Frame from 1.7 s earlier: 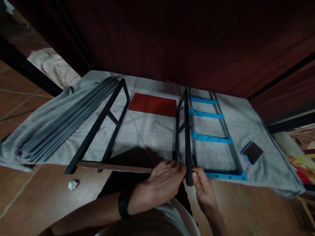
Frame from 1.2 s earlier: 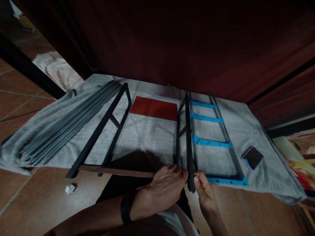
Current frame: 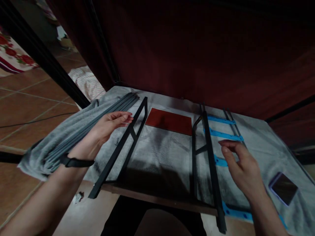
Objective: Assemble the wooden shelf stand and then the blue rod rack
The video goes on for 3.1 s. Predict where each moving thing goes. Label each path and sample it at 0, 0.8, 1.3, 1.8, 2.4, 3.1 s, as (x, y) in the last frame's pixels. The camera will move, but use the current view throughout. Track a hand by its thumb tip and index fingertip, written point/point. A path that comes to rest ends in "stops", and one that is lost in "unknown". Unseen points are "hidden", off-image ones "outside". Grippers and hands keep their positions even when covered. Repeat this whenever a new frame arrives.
left hand: (129, 117)/(132, 116) (142, 115)/(143, 114) (141, 115)/(142, 116) (141, 114)/(142, 114) (142, 117)/(143, 113) (143, 120)/(144, 110)
right hand: (223, 150)/(219, 146) (170, 112)/(170, 115) (168, 112)/(169, 114) (169, 111)/(172, 110) (174, 120)/(174, 118) (175, 119)/(176, 120)

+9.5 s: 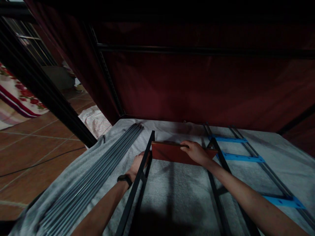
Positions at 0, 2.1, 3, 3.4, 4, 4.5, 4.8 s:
black metal side frame: (141, 176) (141, 176) (138, 183) stops
small screw: hidden hidden hidden (121, 190) (135, 165) (144, 147) (145, 147)
left hand: (148, 158)/(151, 157) (150, 159)/(150, 160) (147, 160)/(150, 159) (126, 177)/(128, 178) (124, 181)/(126, 181) (144, 148)/(147, 147) (143, 150)/(148, 146)
right hand: (182, 147)/(179, 146) (183, 147)/(180, 146) (183, 148)/(180, 146) (184, 150)/(183, 147) (184, 150)/(184, 147) (185, 150)/(186, 147) (186, 150)/(187, 147)

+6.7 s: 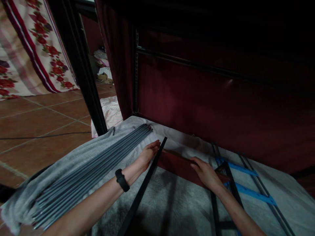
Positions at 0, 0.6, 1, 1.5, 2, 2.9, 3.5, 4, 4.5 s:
left hand: (160, 150)/(160, 143) (161, 155)/(161, 143) (160, 147)/(160, 144) (162, 149)/(160, 149) (162, 147)/(158, 147) (162, 148)/(158, 150) (161, 148)/(159, 147) (160, 147)/(158, 148) (161, 149)/(159, 150)

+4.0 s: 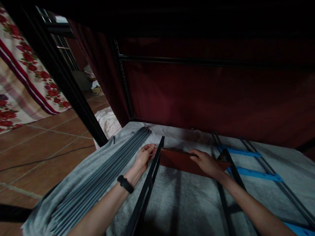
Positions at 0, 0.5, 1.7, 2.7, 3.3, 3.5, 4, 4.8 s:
left hand: (157, 147)/(156, 148) (158, 148)/(158, 150) (156, 162)/(155, 160) (156, 165)/(159, 164) (157, 165)/(160, 164) (156, 164)/(159, 165) (156, 163)/(158, 166) (157, 163)/(160, 165)

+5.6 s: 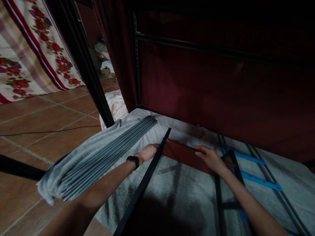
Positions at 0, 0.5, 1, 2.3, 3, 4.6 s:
red-brown wooden shelf board: (194, 157) (193, 158) (192, 158) (194, 159) (199, 161) (207, 163)
black metal side frame: (149, 173) (149, 173) (149, 173) (150, 170) (150, 165) (164, 175)
right hand: (196, 153)/(193, 150) (196, 153)/(193, 149) (196, 153)/(193, 150) (197, 153)/(192, 150) (196, 153)/(191, 149) (301, 215)/(277, 196)

